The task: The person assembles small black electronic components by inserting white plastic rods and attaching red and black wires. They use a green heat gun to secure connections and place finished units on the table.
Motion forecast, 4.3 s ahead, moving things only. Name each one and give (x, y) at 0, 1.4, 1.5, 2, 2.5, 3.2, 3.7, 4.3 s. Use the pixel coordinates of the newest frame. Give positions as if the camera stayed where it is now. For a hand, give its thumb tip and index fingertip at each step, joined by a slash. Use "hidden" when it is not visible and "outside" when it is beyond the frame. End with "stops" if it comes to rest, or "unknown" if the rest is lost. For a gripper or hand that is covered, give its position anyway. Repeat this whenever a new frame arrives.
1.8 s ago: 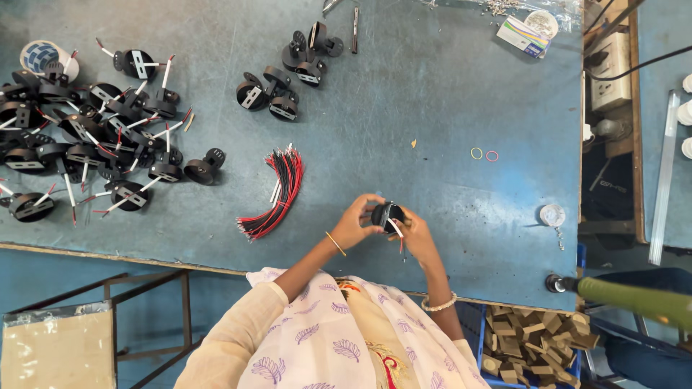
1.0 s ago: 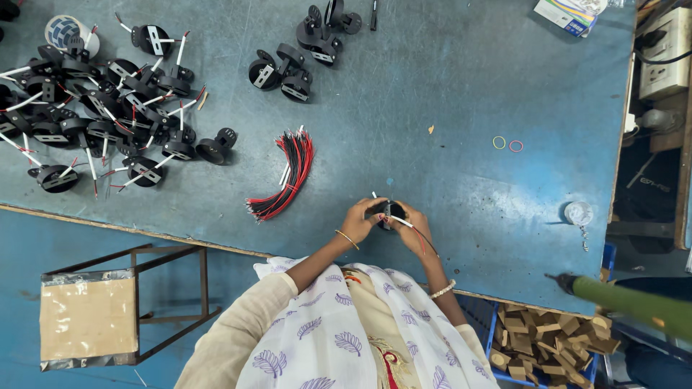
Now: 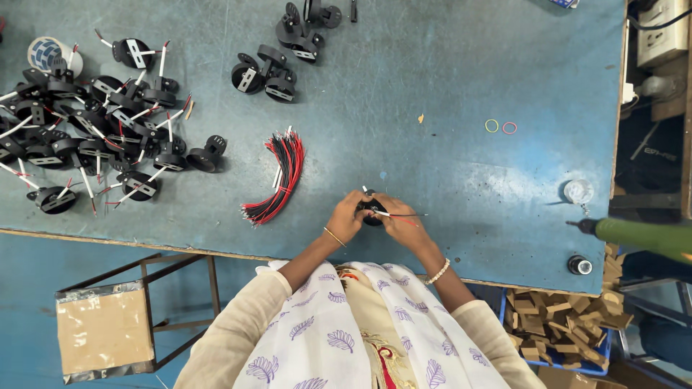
black round fixture with white-sleeved wires: (372, 211) (373, 197) (371, 200) (371, 196) (367, 196) (368, 197) (376, 200) (374, 193)
green electric screwdriver: (647, 237) (647, 237) (647, 237) (647, 237) (647, 237) (636, 306) (555, 253) (559, 241)
left hand: (366, 210)/(367, 199) (367, 198)/(365, 182) (364, 194)/(366, 183) (368, 199)/(361, 188) (371, 202)/(363, 189) (372, 209)/(371, 194) (378, 218)/(382, 203) (377, 210)/(379, 193)
right hand: (376, 213)/(375, 197) (375, 194)/(376, 183) (375, 193)/(374, 184) (378, 197)/(376, 189) (401, 205)/(408, 191) (678, 313)/(639, 273) (605, 258)/(597, 213) (427, 225)/(426, 208)

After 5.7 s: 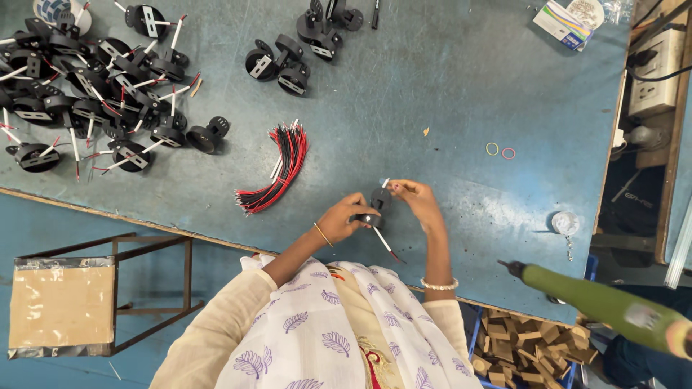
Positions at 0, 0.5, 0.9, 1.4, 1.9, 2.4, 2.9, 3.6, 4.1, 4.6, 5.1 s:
black round fixture with white-sleeved wires: (372, 210) (374, 213) (367, 218) (367, 219) (366, 220) (364, 216) (356, 195) (344, 186) (341, 184) (346, 186) (357, 194)
green electric screwdriver: (605, 306) (605, 306) (605, 306) (605, 306) (605, 306) (605, 306) (605, 306) (605, 306) (605, 306) (605, 306) (634, 235)
left hand: (365, 227)/(378, 214) (363, 230)/(377, 219) (353, 232)/(372, 227) (351, 234)/(371, 227) (349, 231)/(370, 226) (351, 230)/(370, 221) (352, 214)/(359, 199) (346, 204)/(347, 187) (345, 201)/(343, 183) (346, 204)/(348, 186) (359, 212)/(360, 196)
right hand: (396, 185)/(390, 184) (392, 182)/(390, 183) (409, 180)/(407, 180) (393, 191)/(387, 191) (391, 191)/(390, 192) (403, 173)/(399, 173) (384, 219)/(378, 227) (388, 206)/(387, 204) (386, 203)/(384, 201) (393, 209)/(391, 208) (672, 278)/(666, 229)

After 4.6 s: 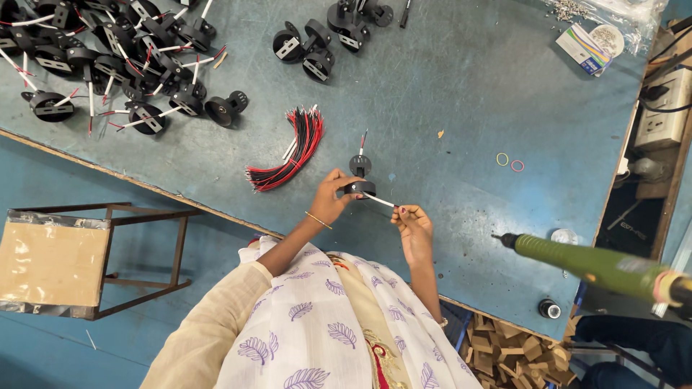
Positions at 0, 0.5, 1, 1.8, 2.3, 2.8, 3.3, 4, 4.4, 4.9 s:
black round fixture with white-sleeved wires: (360, 180) (369, 190) (371, 195) stops
green electric screwdriver: (592, 266) (640, 259) (592, 244) (471, 171) (533, 203) (544, 202) (451, 160) (432, 153) (424, 151) (420, 149)
left hand: (357, 198)/(363, 180) (368, 208)/(371, 192) (371, 210)/(374, 195) stops
right hand: (402, 209)/(401, 208) (672, 305)/(669, 259) (584, 239)/(580, 220) (480, 188)/(463, 155) (552, 238)/(515, 184) (565, 214)/(531, 180) (449, 163)/(442, 152) (429, 153)/(424, 147) (422, 157)/(412, 146) (420, 154)/(407, 147)

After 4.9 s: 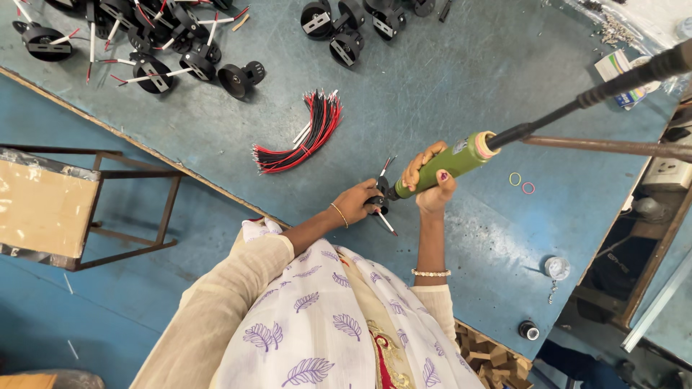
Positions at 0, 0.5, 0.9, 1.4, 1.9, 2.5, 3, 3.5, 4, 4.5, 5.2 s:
black round fixture with white-sleeved wires: (379, 196) (380, 195) (386, 206) (390, 207) (391, 210) (394, 211) (390, 209) (337, 160) (219, 62) (242, 11) (236, 2)
green electric screwdriver: (446, 165) (524, 222) (552, 251) (472, 216) (467, 220) (469, 250) (500, 256) (568, 290) (474, 281) (407, 283) (505, 318)
left hand: (376, 211)/(381, 197) (378, 211)/(388, 200) (382, 218)/(384, 203) (389, 224)/(398, 211) (392, 226)/(401, 214) (394, 228)/(403, 217) (390, 225)/(400, 213) (344, 181)/(349, 159) (231, 88)/(229, 62) (250, 25)/(256, 10) (241, 92)/(243, 71)
right hand: (444, 171)/(429, 160) (524, 225)/(510, 192) (575, 280)/(531, 224) (487, 242)/(453, 203) (486, 245)/(449, 206) (472, 270)/(450, 223) (515, 267)/(483, 220) (604, 300)/(572, 250) (536, 297)/(521, 264) (493, 314)/(495, 292) (425, 181)/(450, 183)

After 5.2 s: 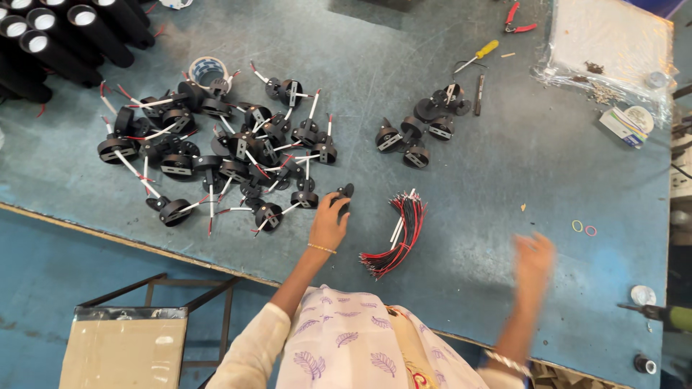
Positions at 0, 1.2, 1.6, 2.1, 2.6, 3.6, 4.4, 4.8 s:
green electric screwdriver: (679, 318) (679, 318) (679, 318) outside outside (623, 271) (622, 275) (632, 276)
black round fixture with metal bracket: (416, 156) (459, 259) (458, 264) (469, 267) stops
left hand: (348, 215)/(348, 199) (453, 271)/(453, 245) (458, 275)/(459, 255) (466, 279)/(473, 266) (477, 280)/(476, 266) (475, 279)/(475, 266) (473, 280)/(477, 267) (471, 279)/(469, 261)
right hand: (515, 241)/(534, 237) (465, 265)/(467, 256) outside outside outside/(645, 255) (573, 264)/(560, 257) (571, 270)/(559, 260) (582, 270)/(567, 260)

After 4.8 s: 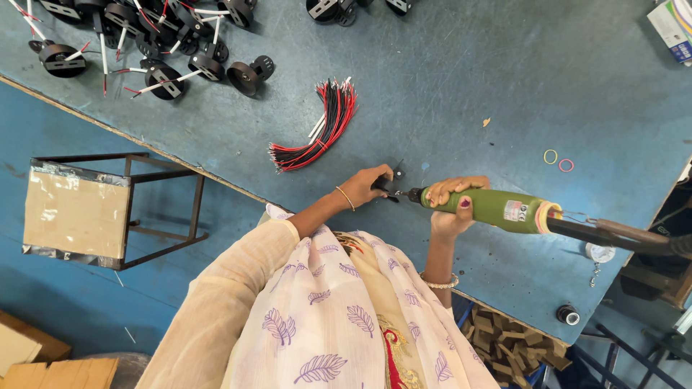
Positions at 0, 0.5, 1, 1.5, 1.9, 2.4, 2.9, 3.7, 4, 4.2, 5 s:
green electric screwdriver: (487, 206) (504, 209) (522, 206) (503, 185) (500, 182) (513, 186) (629, 241) (654, 342) (662, 376) outside outside
black round fixture with metal bracket: (388, 183) (399, 178) (405, 185) (406, 186) (406, 186) (406, 186) (408, 185) (403, 199) (405, 198) (405, 198) (404, 204)
left hand: (387, 196)/(389, 178) (395, 193)/(405, 181) (404, 203)/(413, 186) (405, 203)/(414, 187) (406, 203)/(414, 187) (405, 203)/(413, 187) (406, 193)/(409, 177) (401, 214)/(408, 191) (397, 219)/(403, 192) (399, 218)/(403, 193) (398, 225)/(406, 191)
right hand: (467, 198)/(464, 187) (484, 200)/(479, 188) (498, 195)/(492, 185) (482, 177)/(478, 172) (477, 174)/(473, 170) (489, 178)/(485, 172) (616, 214)/(617, 214) (411, 207)/(416, 200) (410, 205)/(414, 200) (409, 205)/(414, 200) (407, 212)/(410, 205)

